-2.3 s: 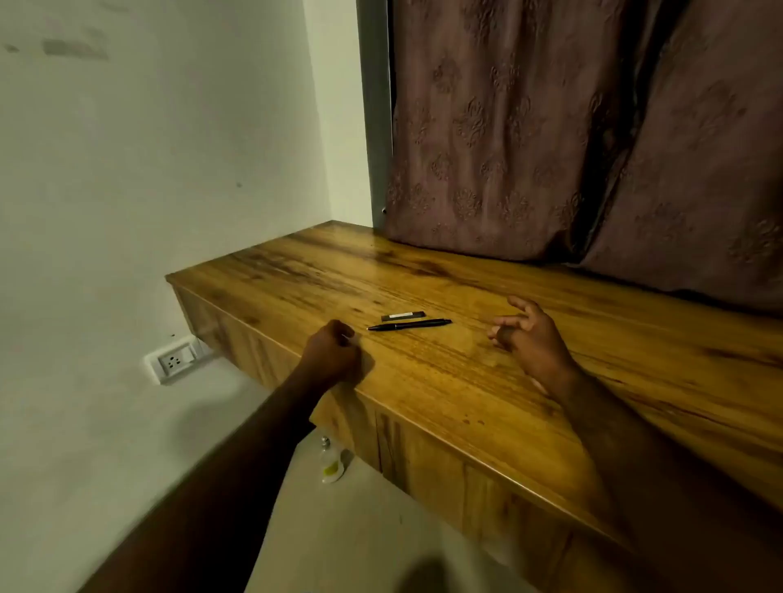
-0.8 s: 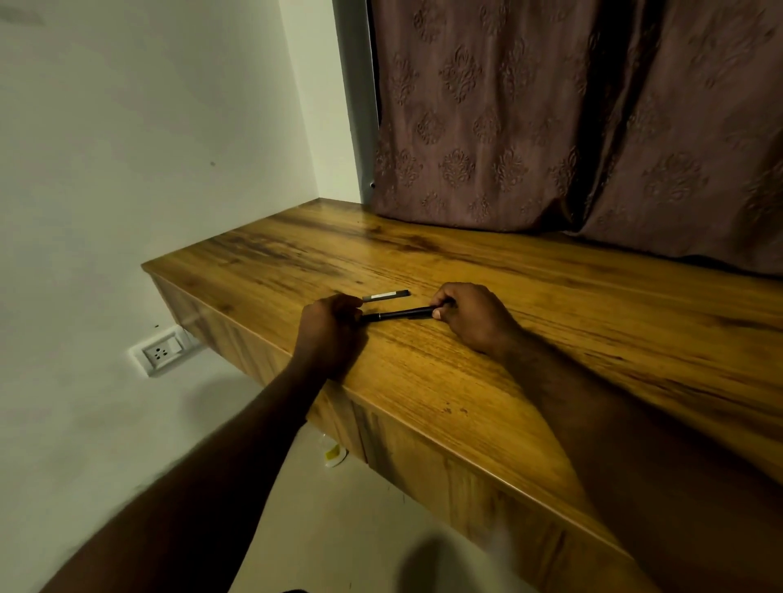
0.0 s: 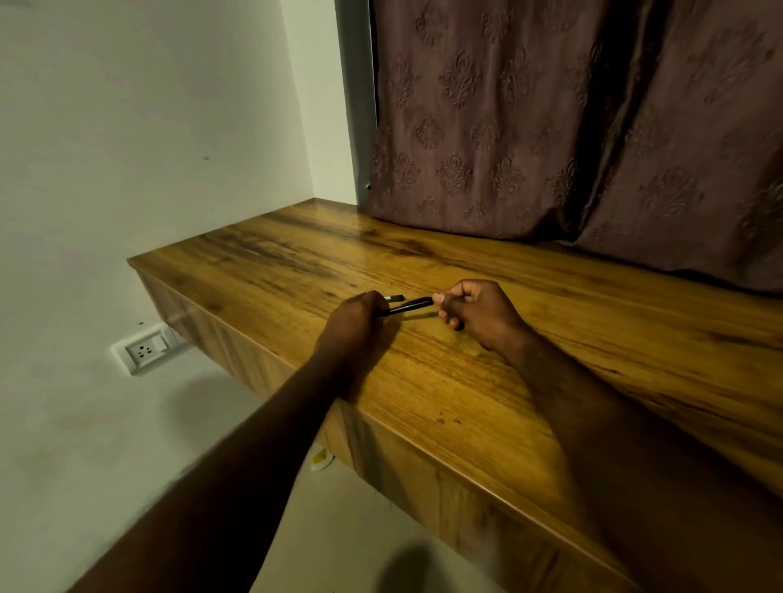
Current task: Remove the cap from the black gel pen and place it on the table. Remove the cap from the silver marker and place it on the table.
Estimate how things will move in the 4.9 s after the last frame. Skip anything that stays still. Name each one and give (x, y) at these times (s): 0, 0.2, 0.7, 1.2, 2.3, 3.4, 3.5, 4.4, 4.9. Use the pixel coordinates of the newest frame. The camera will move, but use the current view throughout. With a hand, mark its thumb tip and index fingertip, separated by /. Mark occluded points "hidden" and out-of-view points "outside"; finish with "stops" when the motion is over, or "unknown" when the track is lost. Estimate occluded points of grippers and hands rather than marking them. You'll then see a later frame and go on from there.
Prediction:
small black pen cap: hidden hidden hidden (462, 288) (453, 310) hidden hidden (453, 310) (453, 310)
left hand: (398, 313)/(387, 314) (398, 313)/(390, 315) (402, 314)/(397, 306) (365, 312)/(367, 310) (392, 314)/(381, 310) (399, 311)/(388, 311) (398, 312)/(393, 307) (385, 321)/(385, 327) (382, 318)/(383, 329)
right hand: (436, 298)/(438, 305) (437, 303)/(438, 301) (446, 301)/(445, 300) (465, 290)/(464, 290) (460, 300)/(462, 290) (448, 298)/(445, 302) (450, 298)/(446, 302) (459, 316)/(461, 321) (472, 316)/(470, 317)

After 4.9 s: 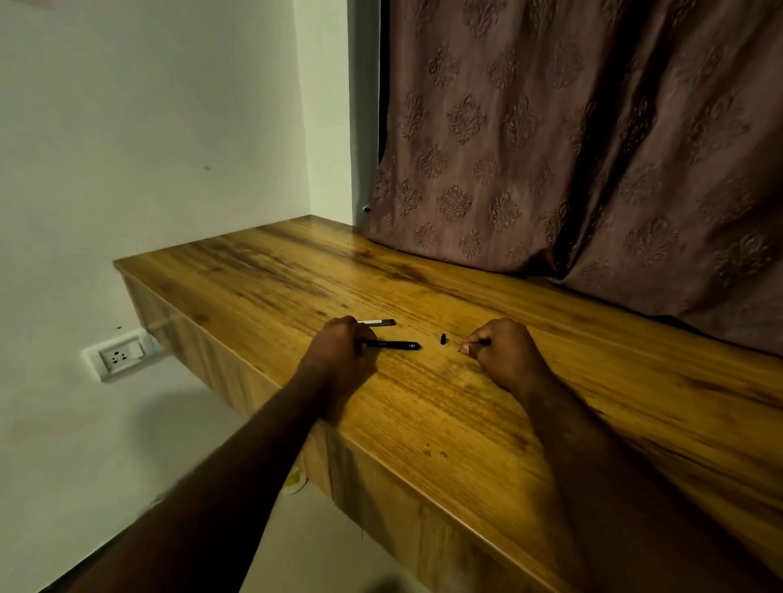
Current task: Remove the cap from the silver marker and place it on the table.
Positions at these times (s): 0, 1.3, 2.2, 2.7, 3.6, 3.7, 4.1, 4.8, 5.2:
silver marker body: (372, 323) (372, 323) (339, 296) (404, 356) (428, 370) (420, 364) (411, 355) (418, 364) (423, 371)
square black marker cap: (390, 322) (390, 322) (360, 292) (433, 356) hidden hidden hidden hidden hidden
left hand: (372, 342)/(373, 353) (333, 317)/(330, 304) (325, 302)/(327, 299) (383, 361)/(385, 355) (412, 369)/(415, 376) (405, 365)/(408, 373) (399, 356)/(401, 367) (415, 366)/(413, 371) (423, 365)/(420, 370)
right hand: (462, 346)/(460, 347) (458, 319)/(452, 319) (462, 318)/(452, 312) (441, 343)/(432, 354) (451, 351)/(442, 357) (466, 346)/(457, 352) (470, 366)/(463, 357) (466, 353)/(457, 354) (443, 361)/(439, 364)

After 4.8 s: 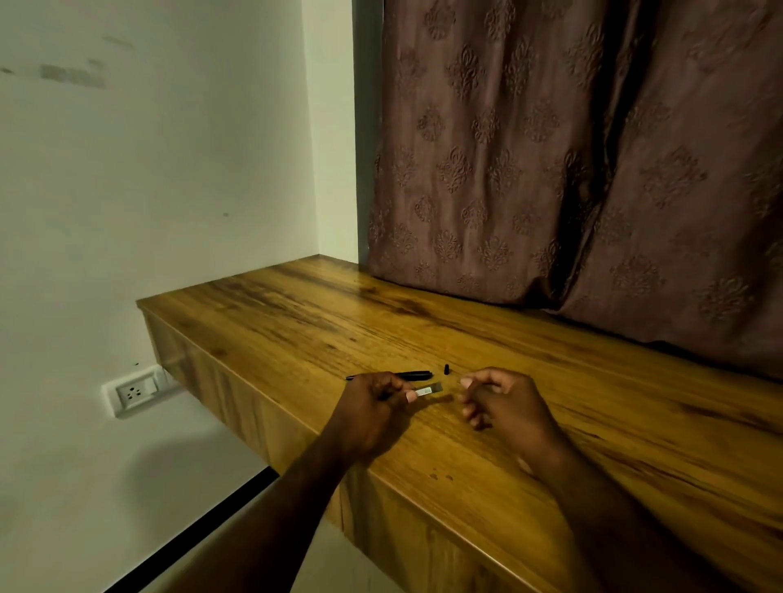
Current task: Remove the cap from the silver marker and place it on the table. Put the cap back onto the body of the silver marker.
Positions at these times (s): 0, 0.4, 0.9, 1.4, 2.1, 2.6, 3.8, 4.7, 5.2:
silver marker body: (422, 391) (426, 398) (446, 375) (442, 380) (440, 381) (448, 372) (424, 375) (413, 364) (408, 352)
left hand: (420, 395)/(418, 399) (427, 392)/(425, 398) (440, 365)/(446, 368) (431, 371)/(438, 374) (431, 372)/(438, 373) (441, 362)/(447, 357) (415, 373)/(421, 377) (405, 368)/(416, 362) (406, 362)/(416, 367)
right hand: (467, 381)/(459, 382) (446, 389)/(442, 393) (460, 377)/(453, 379) (455, 380)/(449, 382) (454, 383)/(446, 384) (461, 378)/(451, 379) (460, 377)/(452, 379) (514, 370)/(508, 376) (492, 357)/(486, 362)

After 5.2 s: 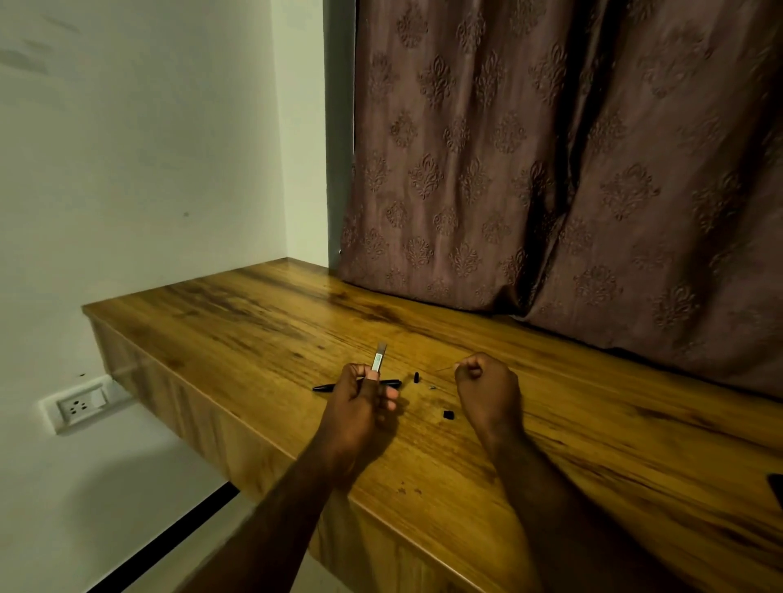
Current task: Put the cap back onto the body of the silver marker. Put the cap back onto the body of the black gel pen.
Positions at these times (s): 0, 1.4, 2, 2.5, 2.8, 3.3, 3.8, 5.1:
silver marker body: (377, 362) (395, 375) (413, 392) (409, 392) (410, 393) (409, 387) (328, 345) hidden
square black marker cap: (449, 415) hidden (434, 382) (430, 384) (429, 385) (430, 381) (348, 338) hidden
left hand: (375, 372)/(385, 377) (387, 384)/(394, 388) (402, 394)/(408, 402) (397, 393)/(404, 400) (397, 395)/(406, 402) (395, 397)/(392, 389) (318, 354)/(316, 350) (382, 394)/(376, 372)
right hand: (461, 364)/(455, 370) (441, 410)/(448, 411) (438, 384)/(433, 376) (437, 385)/(432, 379) (442, 385)/(428, 377) (440, 383)/(431, 375) (437, 379)/(428, 375) (433, 384)/(441, 384)

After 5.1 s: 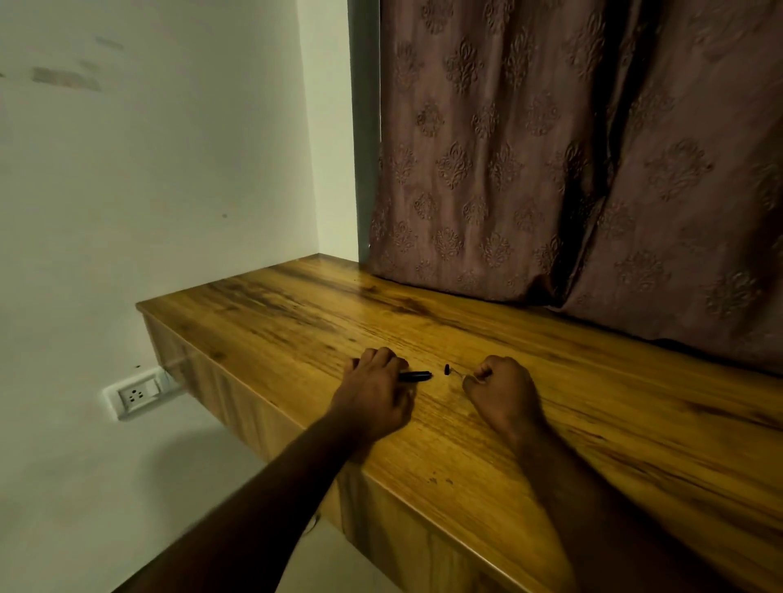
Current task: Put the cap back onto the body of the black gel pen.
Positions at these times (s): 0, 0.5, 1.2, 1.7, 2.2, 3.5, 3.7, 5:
black pen: (394, 377) (397, 365) (396, 364) (396, 364) (399, 364) (414, 372) stops
left hand: (412, 385)/(406, 364) (410, 367)/(398, 367) (404, 367)/(399, 358) (406, 366)/(397, 359) (409, 367)/(401, 365) (413, 377)/(418, 369) stops
right hand: (464, 376)/(471, 375) (480, 366)/(479, 375) (438, 377)/(437, 382) (441, 383)/(442, 387) (473, 367)/(469, 362) (456, 364)/(452, 361) (458, 363)/(454, 359) (459, 357)/(453, 357)

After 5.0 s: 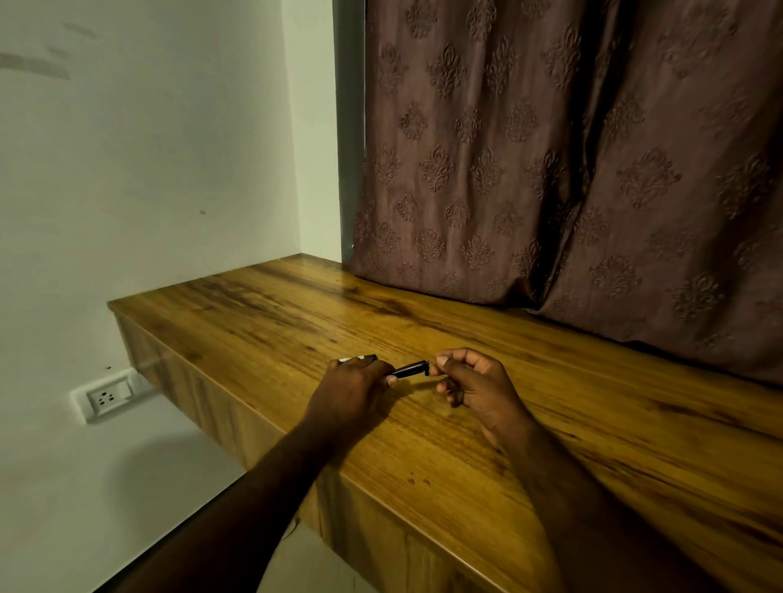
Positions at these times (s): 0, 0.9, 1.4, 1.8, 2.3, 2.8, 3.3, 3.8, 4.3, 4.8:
black pen: (395, 373) (396, 375) (396, 376) (392, 371) (380, 372) (380, 369) (378, 368) (377, 364) (381, 377) (378, 377)
left hand: (397, 375)/(395, 377) (399, 376)/(395, 379) (398, 376)/(395, 381) (401, 381)/(391, 374) (398, 384)/(388, 369) (398, 383)/(391, 363) (395, 384)/(390, 362) (391, 368)/(387, 363) (404, 381)/(390, 370) (393, 382)/(387, 363)
right hand: (439, 359)/(433, 359) (435, 361)/(429, 363) (433, 365)/(427, 364) (427, 357)/(420, 357) (391, 361)/(385, 350) (389, 363)/(387, 343) (382, 366)/(384, 318) (444, 347)/(440, 338) (446, 376)/(442, 381) (422, 354)/(420, 346)

